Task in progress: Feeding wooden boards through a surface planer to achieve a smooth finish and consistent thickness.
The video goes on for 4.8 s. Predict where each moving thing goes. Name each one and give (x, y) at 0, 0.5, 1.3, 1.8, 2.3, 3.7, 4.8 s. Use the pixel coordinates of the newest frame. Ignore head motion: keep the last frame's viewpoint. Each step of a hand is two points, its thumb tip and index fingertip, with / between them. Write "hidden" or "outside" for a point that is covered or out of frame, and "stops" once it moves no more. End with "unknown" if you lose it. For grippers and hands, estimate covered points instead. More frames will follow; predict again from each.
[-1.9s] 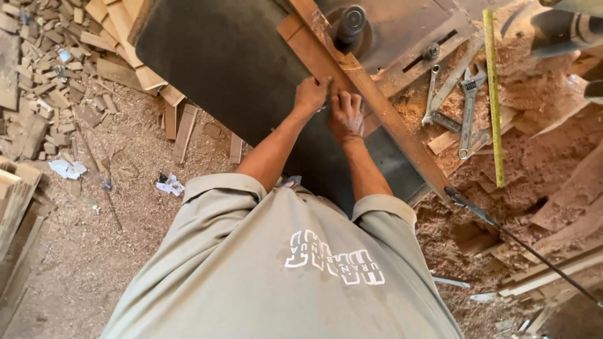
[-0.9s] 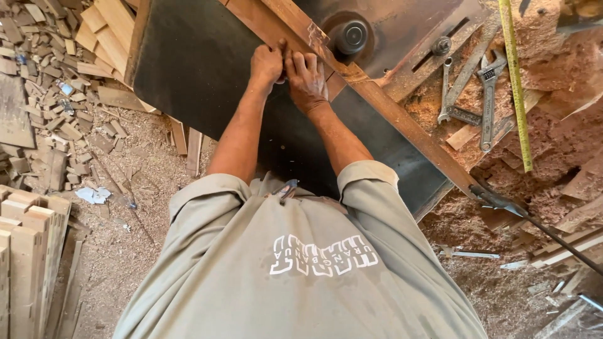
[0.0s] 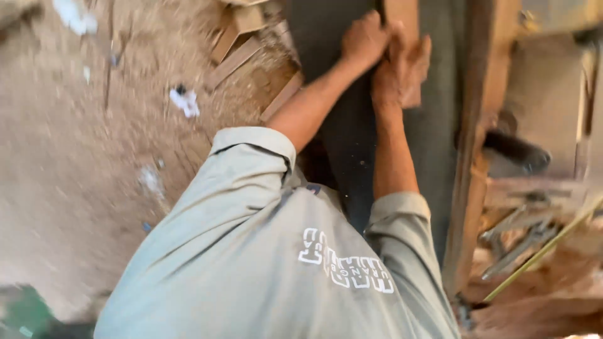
reddish wooden board with a cross groove: (402, 40) (267, 129) (300, 40) (312, 41) (312, 41) hidden hidden
reddish wooden board with a cross groove: hidden (272, 102) (272, 102) (277, 93) (277, 94) (341, 196) (386, 240)
left hand: (396, 22)/(378, 30) (264, 137)/(270, 135) (290, 70)/(281, 76) (283, 98)/(270, 91) (282, 98)/(271, 85) (314, 151)/(299, 130) (355, 198)/(350, 201)
right hand: (389, 51)/(403, 29) (267, 170)/(275, 152) (285, 104)/(294, 94) unknown

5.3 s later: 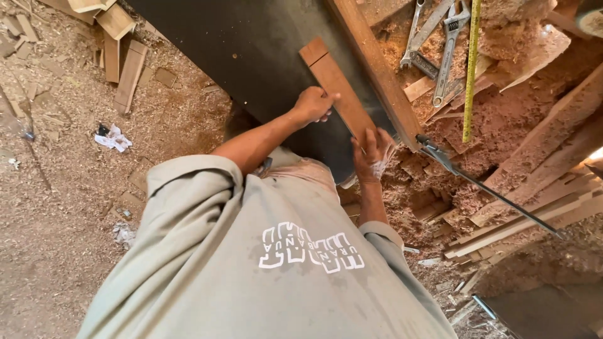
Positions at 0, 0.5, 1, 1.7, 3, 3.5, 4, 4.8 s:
reddish wooden board with a cross groove: (341, 94) (349, 60) (342, 43) (329, 15) outside outside outside outside
left hand: (338, 94)/(329, 106) (339, 56)/(337, 75) (324, 44)/(323, 58) (308, 15)/(309, 33) outside outside outside (215, 40)/outside
right hand: (350, 138)/(369, 127) (358, 105)/(365, 98) (352, 87)/(356, 80) (340, 60)/(345, 50) outside outside outside (376, 181)/(397, 189)

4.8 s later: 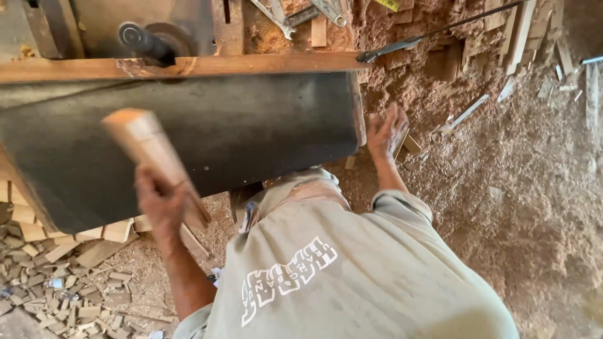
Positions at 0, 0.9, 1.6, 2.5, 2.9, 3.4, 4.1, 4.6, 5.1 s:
reddish wooden board with a cross groove: (157, 168) (296, 90) (272, 81) (223, 82) (207, 85) (177, 87) (128, 88) (90, 91) (44, 95)
left hand: (183, 185)/(145, 166) (292, 106)/(292, 117) (251, 88)/(268, 96) (201, 89)/(218, 95) (180, 88)/(200, 96) (149, 90)/(171, 100) (107, 95)/(126, 102) (68, 94)/(89, 105) (39, 129)/(59, 140)
right hand: (372, 116)/(390, 102) (321, 108)/(325, 93) (302, 94)/(296, 87) (245, 97)/(242, 90) (225, 96)/(226, 93) (197, 98)/(188, 89) (156, 98)/(141, 90) (121, 97)/(106, 91) (67, 105)/(56, 103)

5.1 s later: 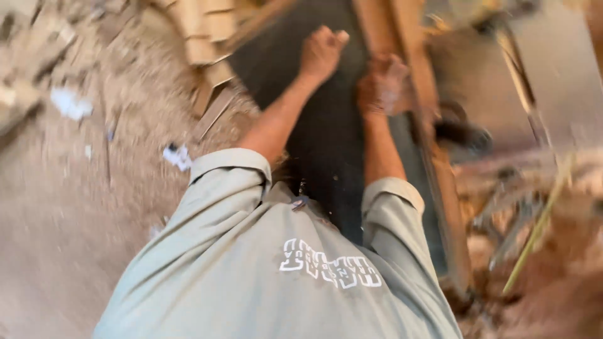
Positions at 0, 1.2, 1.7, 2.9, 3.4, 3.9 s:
reddish wooden board with a cross groove: (384, 47) (266, 203) (258, 117) hidden hidden hidden
reddish wooden board with a cross groove: hidden (200, 127) (200, 127) hidden hidden (161, 129)
left hand: (343, 36)/(330, 49) (250, 209)/(248, 209) (220, 216)/(213, 213) (187, 181)/(185, 182) stops
right hand: (377, 67)/(378, 58) (270, 216)/(278, 197) (266, 154)/(277, 136) unknown

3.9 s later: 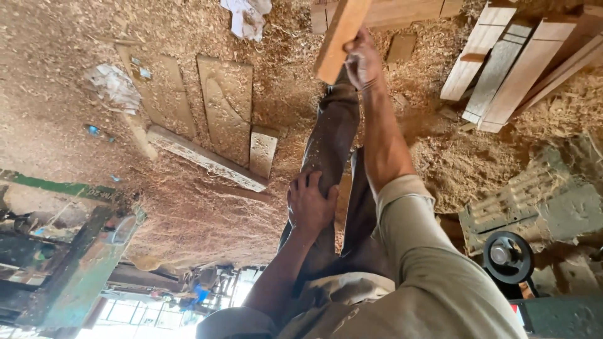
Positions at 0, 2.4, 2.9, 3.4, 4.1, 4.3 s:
reddish wooden board with a cross groove: (345, 30) hidden hidden (374, 34) (481, 328) outside
left hand: (335, 189)/(320, 175) (340, 188)/(326, 173) (339, 188)/(325, 173) (338, 189)/(323, 176) (341, 218)/(328, 207) (353, 234)/(342, 216)

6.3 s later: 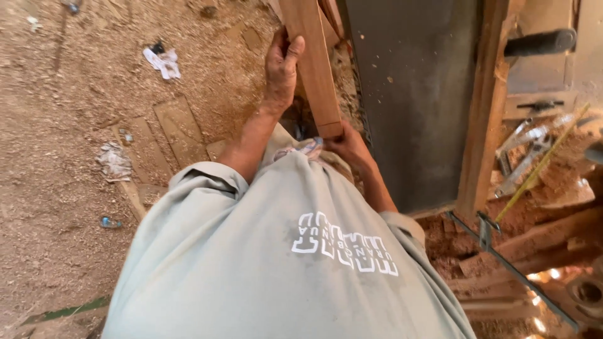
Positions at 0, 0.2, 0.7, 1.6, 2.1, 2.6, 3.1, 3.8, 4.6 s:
reddish wooden board with a cross groove: (311, 61) (297, 51) (297, 58) (434, 214) (458, 171) (476, 162) (478, 138) (485, 108) (492, 69)
left hand: (300, 40)/(299, 24) (273, 25)/(265, 23) (274, 52)/(282, 39) (415, 194)/(405, 192) (453, 162)/(441, 165) (469, 148)/(451, 156) (468, 118)/(452, 130) (473, 86)/(458, 98) (489, 44)/(468, 58)
right hand: (322, 144)/(328, 128) (340, 127)/(339, 116) (315, 140)/(313, 113) (409, 240)/(434, 243) (446, 202)/(459, 201) (474, 193)/(479, 190) (476, 169)/(482, 166) (491, 138)/(494, 134) (494, 102)/(495, 98)

